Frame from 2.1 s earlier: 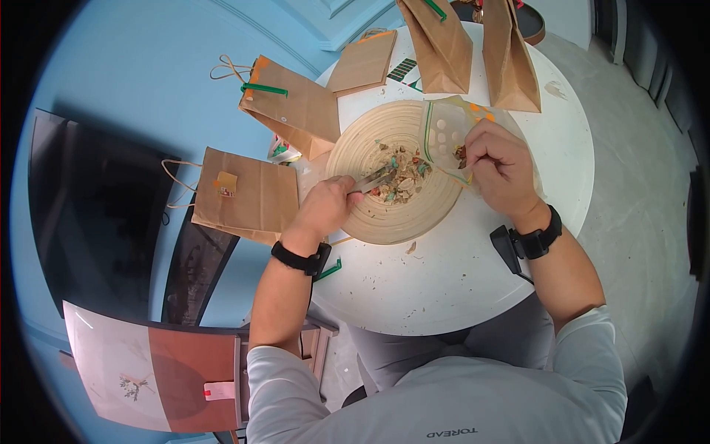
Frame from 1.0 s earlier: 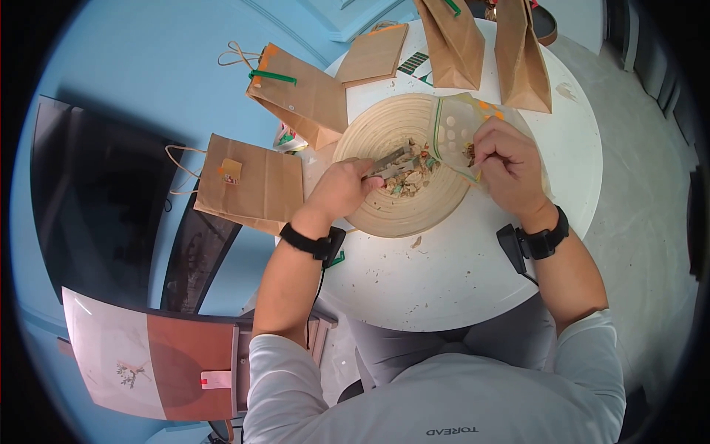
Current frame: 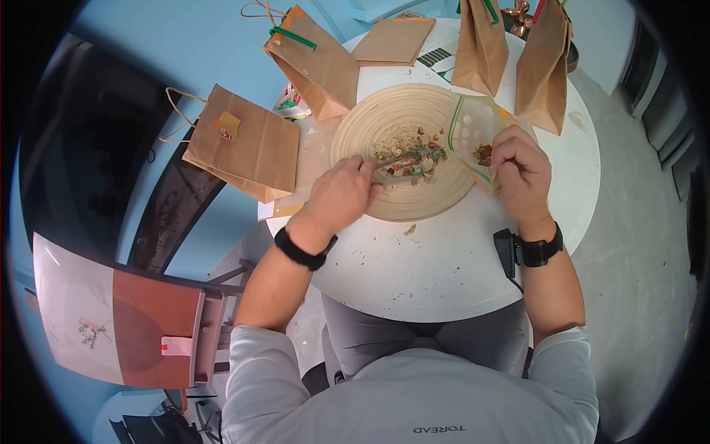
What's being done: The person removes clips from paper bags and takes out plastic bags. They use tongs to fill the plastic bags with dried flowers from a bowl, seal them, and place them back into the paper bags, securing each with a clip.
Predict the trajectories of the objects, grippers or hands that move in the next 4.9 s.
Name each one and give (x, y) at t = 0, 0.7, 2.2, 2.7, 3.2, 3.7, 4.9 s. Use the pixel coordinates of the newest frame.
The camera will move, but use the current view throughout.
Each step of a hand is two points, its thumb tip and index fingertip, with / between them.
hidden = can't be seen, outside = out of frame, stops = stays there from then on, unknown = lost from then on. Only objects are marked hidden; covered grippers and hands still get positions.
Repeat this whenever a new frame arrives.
metal tongs: (393, 168) (404, 149) (374, 178) (428, 153) (403, 157) (402, 144) (390, 143)
left hand: (378, 187)/(372, 169) (394, 167)/(382, 160) (361, 192)/(353, 190) (413, 169)/(401, 153) (389, 168)/(389, 148) (385, 155)/(382, 145) (377, 152)/(376, 142)

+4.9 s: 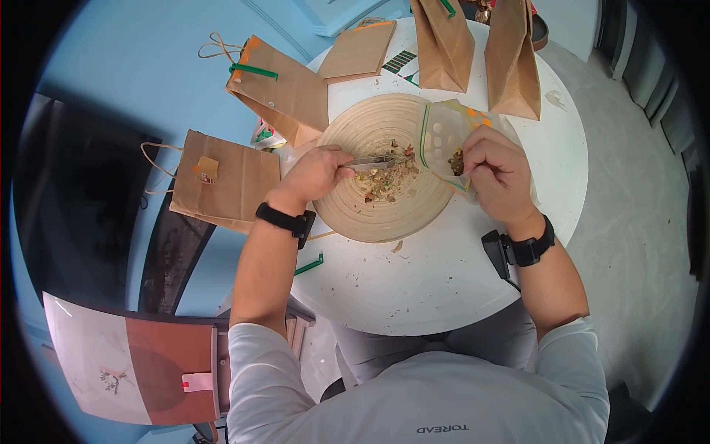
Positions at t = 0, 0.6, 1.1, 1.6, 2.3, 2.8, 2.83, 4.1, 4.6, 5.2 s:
metal tongs: (364, 162) (398, 145) (384, 162) (369, 146) (354, 177) (375, 157) (387, 156) (404, 159) (352, 205) (333, 257)
zip plastic bag with orange dots: (456, 140) (457, 142) (464, 132) (461, 136) (457, 138) (454, 140) (454, 140) (458, 142) (451, 147) (385, 386)
left hand: (353, 174)/(351, 163) (388, 158)/(385, 128) (373, 178)/(363, 168) (359, 167)/(348, 158) (346, 196)/(331, 198) (374, 180)/(357, 173) (381, 181)/(365, 172) (392, 182)/(381, 157) (359, 228)/(335, 221) (376, 381)/(309, 323)
right hand: (478, 166)/(471, 169) (475, 164)/(469, 169) (487, 155)/(482, 157) (480, 157)/(475, 161) (477, 159)/(475, 163) (472, 166)/(466, 170) (472, 166)/(466, 171) (475, 167)/(469, 172) (484, 153)/(477, 159) outside/(464, 377)

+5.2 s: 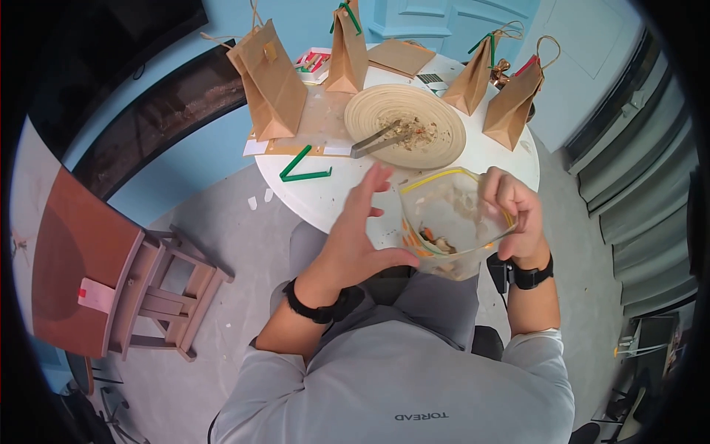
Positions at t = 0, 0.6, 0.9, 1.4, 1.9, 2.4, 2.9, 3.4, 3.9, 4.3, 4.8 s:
zip plastic bag with orange dots: (453, 224) (435, 187) (444, 194) (434, 199) (433, 203) (461, 224) (472, 226) (462, 221) (463, 218) (451, 214) (446, 214)
left hand: (412, 252)/(383, 167) (423, 189)/(408, 137) (406, 188)/(417, 164) (395, 165)/(395, 142) (391, 174)/(394, 148) (476, 202)/(478, 193) (486, 206)/(485, 203) (458, 198)/(458, 192) (429, 196)/(430, 192) (413, 190)/(413, 179) (372, 196)/(359, 168)
right hand: (504, 270)/(512, 209) (479, 175)/(494, 171) (491, 173)/(492, 155) (497, 175)/(496, 157) (488, 187)/(487, 185) (489, 201)/(489, 197) (494, 205)/(494, 200) (501, 199)/(501, 196) (512, 193)/(510, 192) (516, 188)/(514, 188) (499, 196)/(491, 202)

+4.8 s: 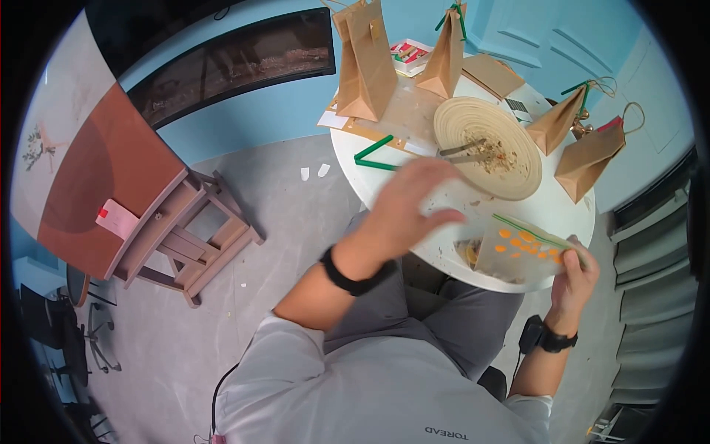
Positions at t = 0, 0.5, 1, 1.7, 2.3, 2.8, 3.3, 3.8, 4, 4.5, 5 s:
zip plastic bag with orange dots: (514, 251) (529, 233) (536, 223) (517, 215) (501, 254) (505, 249) (495, 256) (424, 273) (500, 273) (505, 261) (523, 261)
brown paper bag with sticker: (365, 61) (365, 61) (365, 61) outside (572, 250) (577, 245) (571, 238) (573, 270) (571, 268) (564, 274) (570, 281)
left hand: (458, 212)/(456, 179) (389, 175)/(384, 155) (367, 51)/(334, 14) (481, 1)/outside (523, 229)/(533, 229) (486, 271)/(513, 248) (453, 255)/(475, 251) (398, 226)/(410, 207) (479, 238)/(491, 202) (486, 245)/(498, 231) (522, 253)/(520, 241)
right hand: (568, 250)/(557, 253) (585, 232)/(576, 234) (582, 227)/(580, 224) (529, 247)/(532, 238) (498, 288)/(504, 279) (498, 283)/(505, 274) (523, 281)/(546, 259) (596, 276)/(591, 285) (591, 272)/(583, 278) (582, 274)/(573, 273) (586, 270)/(578, 269)

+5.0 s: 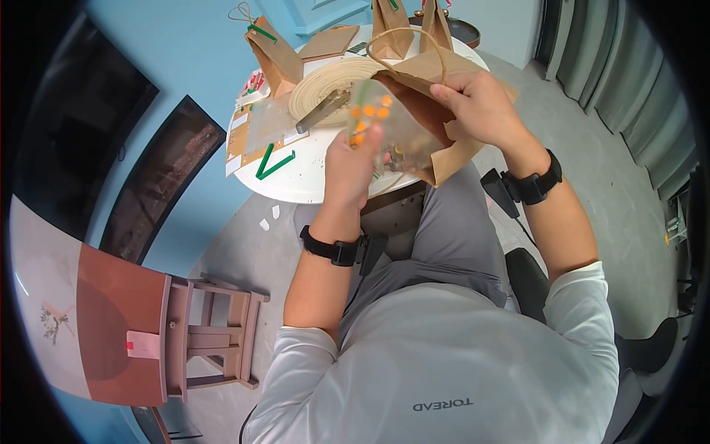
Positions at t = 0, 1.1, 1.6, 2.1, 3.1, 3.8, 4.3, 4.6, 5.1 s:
zip plastic bag with orange dots: (388, 133) (406, 138) hidden hidden (411, 132) hidden hidden hidden hidden
brown paper bag with sticker: (446, 109) (433, 91) (409, 99) (412, 93) (421, 118) (419, 112) (405, 86) (443, 92) (426, 87)
left hand: (374, 128)/(375, 123) (387, 135)/(395, 130) (420, 101)/(434, 96) (418, 90)/(437, 88) (413, 192)/(421, 169) (419, 180)/(420, 166) (422, 124)/(418, 105) (287, 137)/(271, 126) (266, 168)/(265, 161)
right hand: (434, 86)/(436, 94) (431, 92)/(430, 91) (417, 105)/(416, 110) (423, 110)/(417, 108) (434, 118)/(424, 117) (428, 151)/(415, 138) (444, 140)/(443, 92) (502, 76)/(503, 67) (463, 58)/(466, 50)

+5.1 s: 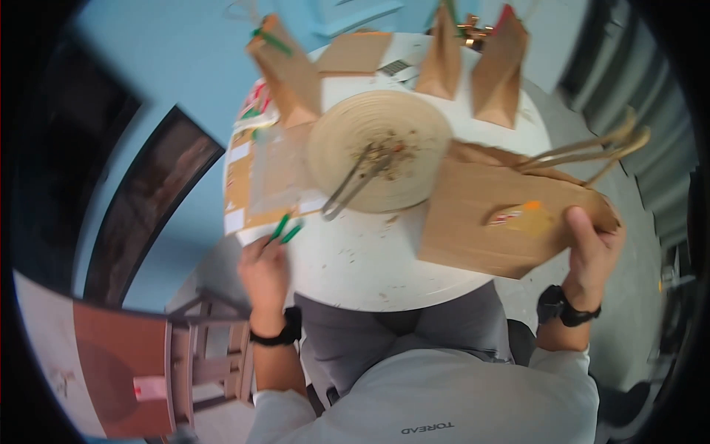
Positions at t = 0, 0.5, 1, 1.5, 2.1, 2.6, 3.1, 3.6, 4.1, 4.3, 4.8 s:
brown paper bag with sticker: (508, 211) (498, 234) (518, 251) (512, 273) (426, 24) (344, 10) (338, 51) stops
green bag clip: (284, 231) (467, 186) (514, 256) (493, 300) outside outside (328, 36) (326, 29) stops
left hand: (280, 249)/(278, 240) (418, 229)/(439, 199) (483, 251)/(514, 222) (509, 321)/(523, 276) outside outside (331, 28)/(305, 28) (317, 15)/(271, 13) (392, 280)/(382, 259) (380, 279)/(372, 265) (379, 279)/(371, 272)
right hand: (573, 210)/(576, 190) (562, 236)/(563, 220) (565, 247)/(565, 231) (566, 260)/(569, 245) (553, 215)/(568, 171) (489, 225)/(490, 225) (489, 227)/(490, 227) (488, 224)/(489, 227) (486, 225)/(487, 226) (517, 184)/(519, 179) (507, 41)/(522, 47)

